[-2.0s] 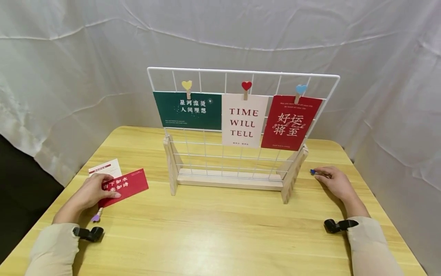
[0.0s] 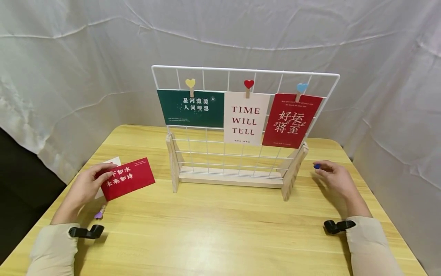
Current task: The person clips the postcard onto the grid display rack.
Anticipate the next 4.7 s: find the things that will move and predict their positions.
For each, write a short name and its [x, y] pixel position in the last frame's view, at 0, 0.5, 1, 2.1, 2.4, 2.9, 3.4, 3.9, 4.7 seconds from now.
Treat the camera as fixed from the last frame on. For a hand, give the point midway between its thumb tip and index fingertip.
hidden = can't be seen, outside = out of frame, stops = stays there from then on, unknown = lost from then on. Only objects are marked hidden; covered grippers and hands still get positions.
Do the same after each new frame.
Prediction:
red postcard with two lines of white text: [127, 179] [127, 176] [131, 175] [150, 176] [157, 176] [170, 177] [184, 175] [197, 174] [216, 172]
dark blue heart clip: [317, 167] [317, 165] [316, 164] [314, 161] [312, 161] [310, 162] [304, 162] [298, 162] [291, 162]
left hand: [115, 170] [114, 167] [117, 168] [139, 169] [145, 169] [158, 170] [172, 169] [186, 167] [207, 164]
right hand: [316, 166] [315, 164] [315, 162] [315, 161] [314, 161] [313, 162] [307, 163] [301, 163] [295, 162]

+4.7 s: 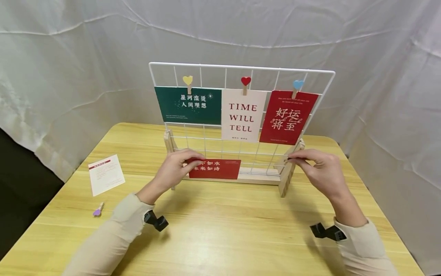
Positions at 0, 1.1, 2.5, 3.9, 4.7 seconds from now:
red postcard with two lines of white text: [214, 169] [231, 166] [246, 163] stops
dark blue heart clip: [287, 159] [270, 156] [256, 151] [251, 150] [249, 150]
left hand: [205, 161] [224, 158] [241, 156] [238, 153] [238, 153]
right hand: [292, 158] [273, 154] [258, 149] [252, 148] [249, 149]

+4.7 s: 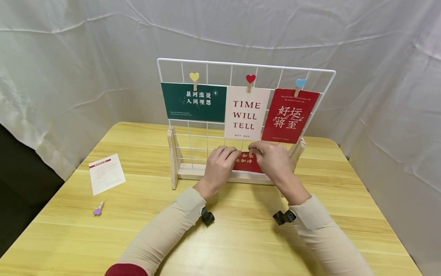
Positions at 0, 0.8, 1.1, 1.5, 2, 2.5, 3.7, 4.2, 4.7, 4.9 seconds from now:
left hand: [240, 152] [239, 152] [239, 152] [239, 152] [239, 152] [240, 153] [223, 165] [208, 172] [186, 175] [176, 176]
right hand: [251, 148] [251, 147] [251, 147] [251, 146] [256, 147] [260, 151] [245, 165] [238, 168] [228, 173] [222, 176]

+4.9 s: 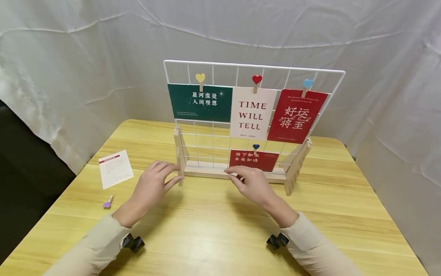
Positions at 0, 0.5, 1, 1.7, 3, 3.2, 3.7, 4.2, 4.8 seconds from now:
purple heart clip: [108, 203] [108, 203] [108, 203] [108, 203] [122, 205] [126, 205] [139, 202] [152, 196] [178, 188]
left hand: [183, 174] [158, 172] [138, 167] [123, 161] [113, 165] [112, 166] stops
right hand: [228, 175] [202, 185] [170, 208] [120, 217] [123, 208] [124, 207] [136, 204] [150, 197] [176, 188]

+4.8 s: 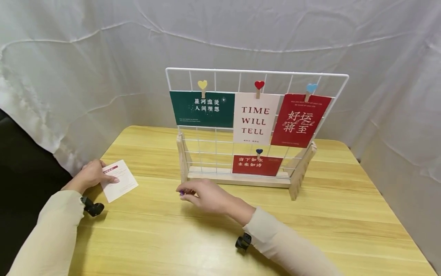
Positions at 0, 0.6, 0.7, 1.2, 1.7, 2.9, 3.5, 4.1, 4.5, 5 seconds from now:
white postcard with red header: [118, 180] [115, 177] [116, 177] [118, 176] [132, 172] [176, 170] [197, 164] [208, 162] [213, 158] [216, 157]
purple heart clip: [182, 194] [200, 188] [201, 187] [208, 183] [214, 178] [215, 158] [218, 147] [220, 141] [221, 139] [221, 137]
left hand: [113, 174] [108, 167] [109, 164] [116, 157] [129, 152] [168, 153] [188, 150] [202, 148] [208, 145] [209, 143]
right hand: [180, 195] [197, 191] [198, 190] [205, 185] [212, 179] [214, 157] [217, 146] [219, 138] [220, 136] [220, 134]

